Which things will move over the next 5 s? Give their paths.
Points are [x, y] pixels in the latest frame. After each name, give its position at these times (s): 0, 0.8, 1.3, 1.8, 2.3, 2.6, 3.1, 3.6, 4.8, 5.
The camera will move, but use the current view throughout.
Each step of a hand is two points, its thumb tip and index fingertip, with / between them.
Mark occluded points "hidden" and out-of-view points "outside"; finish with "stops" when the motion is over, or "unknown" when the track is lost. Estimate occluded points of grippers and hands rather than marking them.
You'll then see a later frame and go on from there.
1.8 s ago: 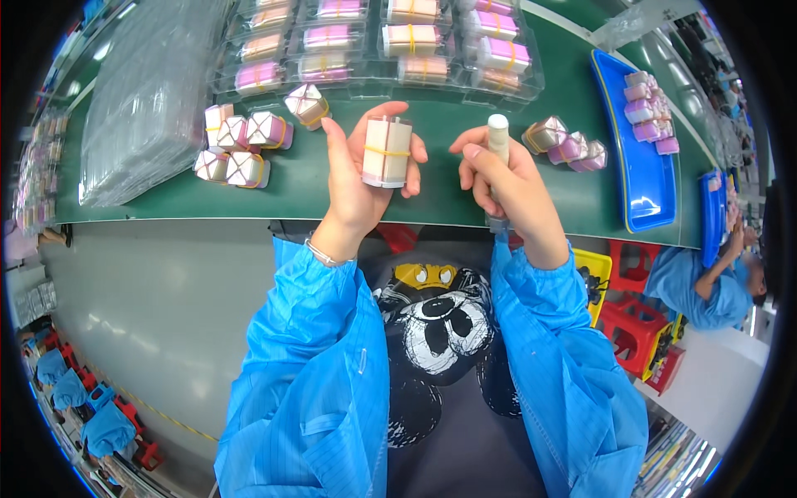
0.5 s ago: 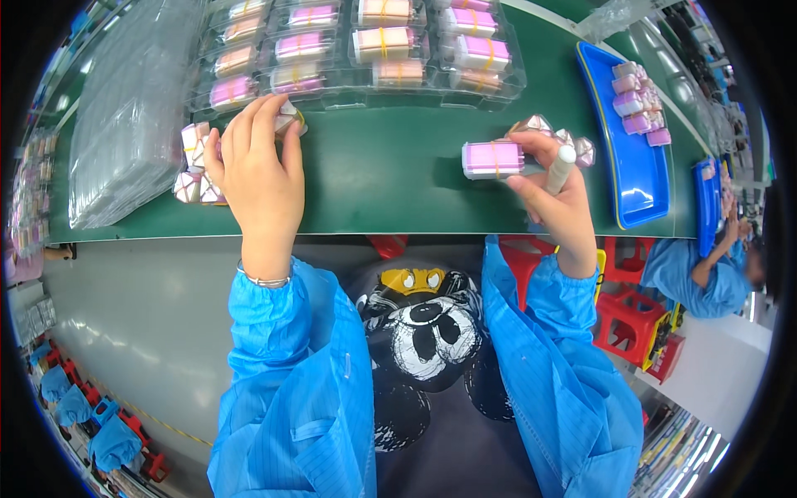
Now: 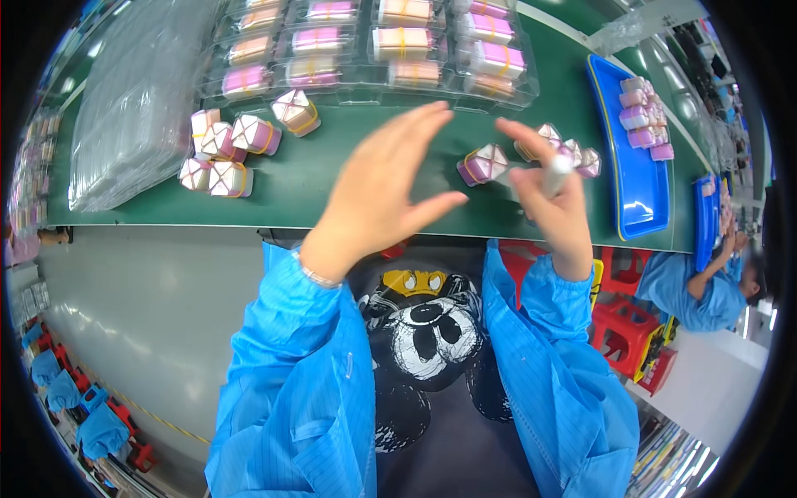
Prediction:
metal tool with white taped handle: [552, 182] [572, 193] [601, 204] [511, 156] [570, 183] [575, 205] [627, 207] [525, 145] [502, 142] [524, 133]
rubber-banded pink and white bundle: [483, 164] [479, 176] [480, 167] [450, 166] [511, 174] [541, 175] [546, 170] stops
rubber-banded peach, pink and white bundle: [296, 112] [296, 112] [296, 112] [296, 112] [296, 112] [306, 105] [440, 165] [443, 170] [439, 173] [442, 167]
left hand: [453, 185]/[448, 114] [482, 195]/[483, 159] [488, 189]/[489, 145] [382, 115]/[447, 116] [351, 115]/[314, 85] [319, 117]/[300, 83] [442, 183]/[444, 141] [449, 191]/[452, 149] [450, 189]/[449, 159] [450, 188]/[449, 153]
right hand: [522, 171]/[513, 131] [555, 162]/[547, 134] [616, 171]/[610, 138] [479, 134]/[463, 137] [528, 180]/[523, 145] [554, 200]/[549, 162] [637, 175]/[631, 135] [493, 123]/[457, 85] [453, 123]/[434, 126] [491, 106]/[464, 110]

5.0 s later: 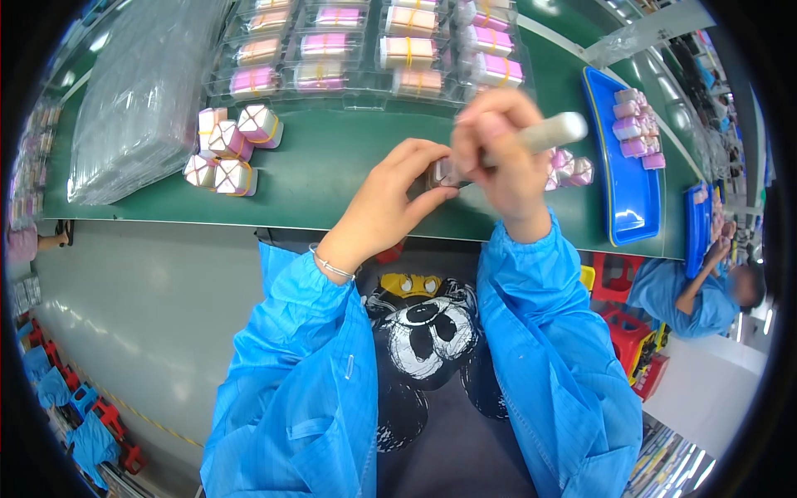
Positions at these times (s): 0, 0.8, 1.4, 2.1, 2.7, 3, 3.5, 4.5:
metal tool with white taped handle: [523, 142] [479, 174] [475, 186] [463, 191] [511, 190] [664, 216] [668, 247] [627, 241]
rubber-banded peach, pink and white bundle: [442, 173] [398, 172] [408, 172] [413, 179] [460, 167] [637, 194] [654, 197] [680, 201]
rubber-banded pink and white bundle: [235, 177] [235, 177] [235, 177] [235, 177] [235, 177] [235, 177] [255, 160] [292, 132]
left hand: [450, 194]/[449, 160] [342, 124]/[418, 144] [335, 140]/[414, 119] [365, 182]/[404, 137] [421, 179]/[421, 132] [314, 194]/[311, 174] [241, 151]/[215, 132] [301, 144]/[271, 128]
right hand: [494, 117]/[468, 119] [432, 183]/[429, 146] [424, 207]/[426, 138] [419, 211]/[423, 141] [462, 203]/[486, 137] [635, 198]/[644, 186] [665, 226]/[659, 234] [631, 208]/[628, 186]

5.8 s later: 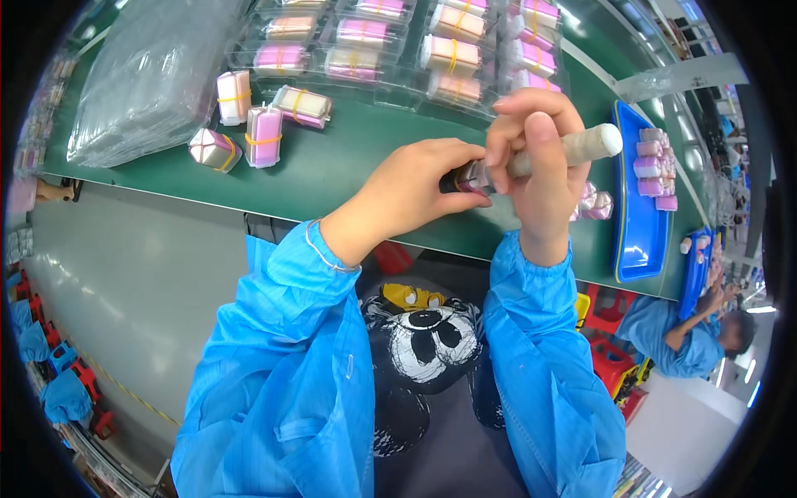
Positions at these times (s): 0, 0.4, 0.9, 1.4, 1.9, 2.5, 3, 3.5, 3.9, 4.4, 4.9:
metal tool with white taped handle: [548, 156] [552, 152] [553, 170] [544, 161] [585, 180] [507, 165] [537, 171] [578, 198] [557, 198] [537, 200] [587, 215]
rubber-banded pink and white bundle: [466, 178] [469, 183] [471, 184] [468, 182] [477, 180] [450, 177] [473, 168] [455, 168] [446, 167] [433, 174] [473, 179]
left hand: [479, 205]/[484, 161] [479, 202]/[482, 164] [479, 204]/[485, 167] [478, 202]/[482, 168] [483, 201]/[486, 162] [393, 129]/[449, 109] [472, 173]/[477, 134] [452, 164]/[457, 136] [442, 146]/[444, 130] [454, 138]/[444, 139] [475, 208]/[493, 163]
right hand: [540, 121]/[503, 108] [541, 108]/[516, 107] [535, 130]/[512, 133] [529, 124]/[509, 129] [620, 147]/[590, 139] [474, 151]/[470, 155] [500, 153]/[500, 137] [601, 166]/[579, 150] [555, 164]/[539, 156] [522, 168]/[507, 160] [619, 197]/[601, 167]

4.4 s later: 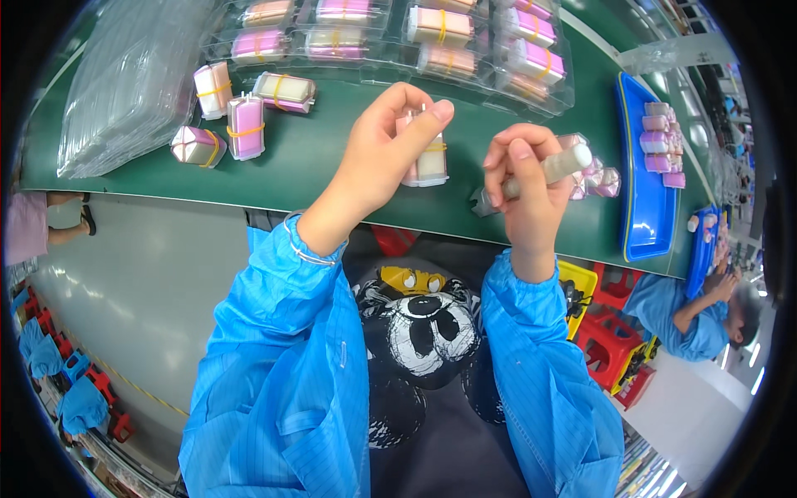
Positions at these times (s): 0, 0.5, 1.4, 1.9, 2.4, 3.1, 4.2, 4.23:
metal tool with white taped handle: [538, 176] [593, 193] [577, 175] [602, 193] [578, 191] [576, 183] [561, 190] [565, 193]
rubber-banded pink and white bundle: [425, 152] [468, 155] [478, 156] [474, 157] [465, 165] stops
left hand: [445, 112]/[435, 113] [472, 185]/[489, 137] [477, 182]/[490, 137] [473, 187]/[490, 132] [469, 186]/[478, 151] [472, 187]/[484, 142] [467, 188]/[480, 156] [468, 189]/[480, 157]
right hand: [521, 141]/[504, 133] [628, 174]/[608, 140] [566, 164]/[550, 139] [630, 187]/[620, 162] [583, 177]/[576, 155] [568, 169]/[561, 159] [547, 176]/[541, 169] [548, 178]/[543, 170]

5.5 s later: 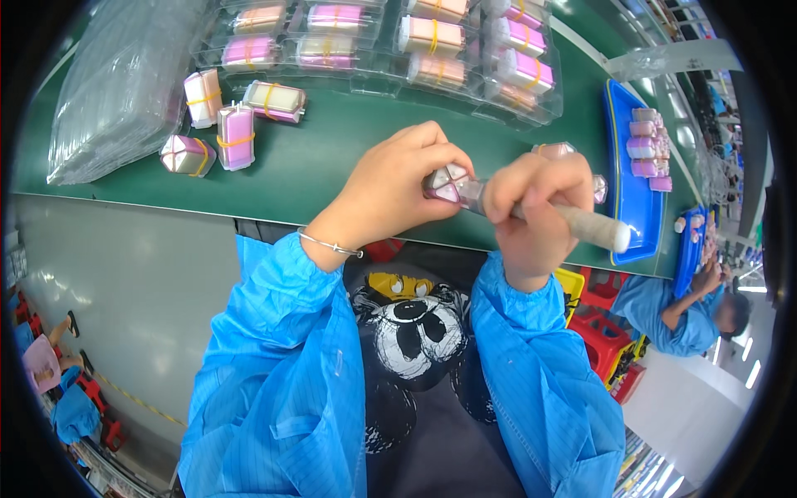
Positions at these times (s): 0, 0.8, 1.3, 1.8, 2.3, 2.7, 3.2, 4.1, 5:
metal tool with white taped handle: [548, 214] [542, 216] [499, 202] [484, 166] [567, 220] [586, 215] [579, 222] [544, 187] [531, 176]
rubber-banded pink and white bundle: [446, 183] [392, 150] [389, 152] [428, 188] [538, 181] [538, 166] stops
rubber-banded pink and white bundle: [235, 137] [235, 137] [235, 137] [235, 137] [224, 126] [260, 141] [457, 179] [452, 186] [447, 191]
left hand: [451, 202]/[464, 171] [305, 87]/[419, 93] [312, 81]/[421, 93] [393, 136]/[404, 98] [263, 137]/[251, 109] [281, 154]/[236, 120] [451, 201]/[469, 158] [454, 211]/[472, 169] [462, 208]/[464, 177]
right hand: [534, 197]/[531, 194] [521, 195]/[512, 178] [475, 183]/[462, 165] [434, 173]/[436, 153] [539, 207]/[542, 180] [563, 189]/[574, 150] [601, 197]/[603, 153] [511, 155]/[500, 137] [487, 156]/[483, 152]

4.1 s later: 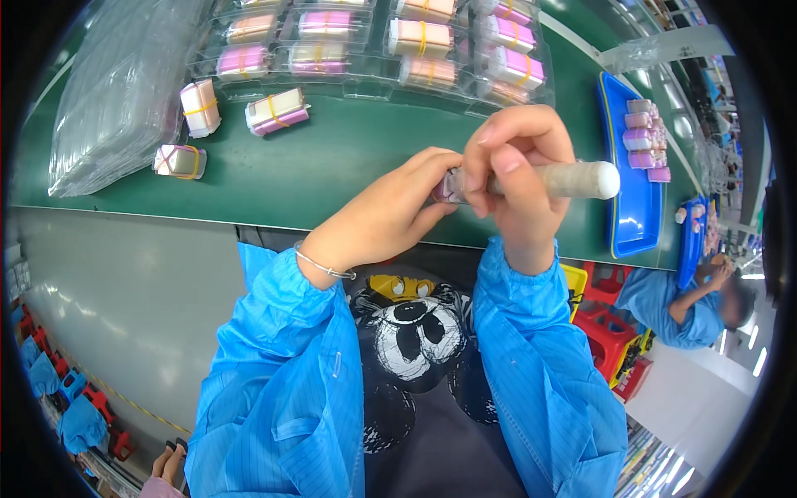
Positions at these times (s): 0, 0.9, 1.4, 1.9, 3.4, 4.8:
metal tool with white taped handle: [536, 181] [522, 170] [567, 191] [486, 168] [539, 196] [505, 174]
rubber-banded pink and white bundle: [446, 186] [441, 190] [429, 193] [428, 197] hidden hidden
rubber-banded cream and pink bundle: [276, 111] [276, 111] [276, 111] [276, 111] [435, 190] [424, 199]
left hand: [450, 211]/[466, 168] [457, 207]/[458, 176] [407, 145]/[446, 137] [354, 140]/[425, 115] [440, 206]/[444, 167] [443, 214]/[434, 189]
right hand: [501, 150]/[488, 133] [478, 153]/[473, 149] [543, 173]/[525, 158] [433, 167]/[433, 157] [536, 165]/[502, 123] [448, 148]/[429, 137]

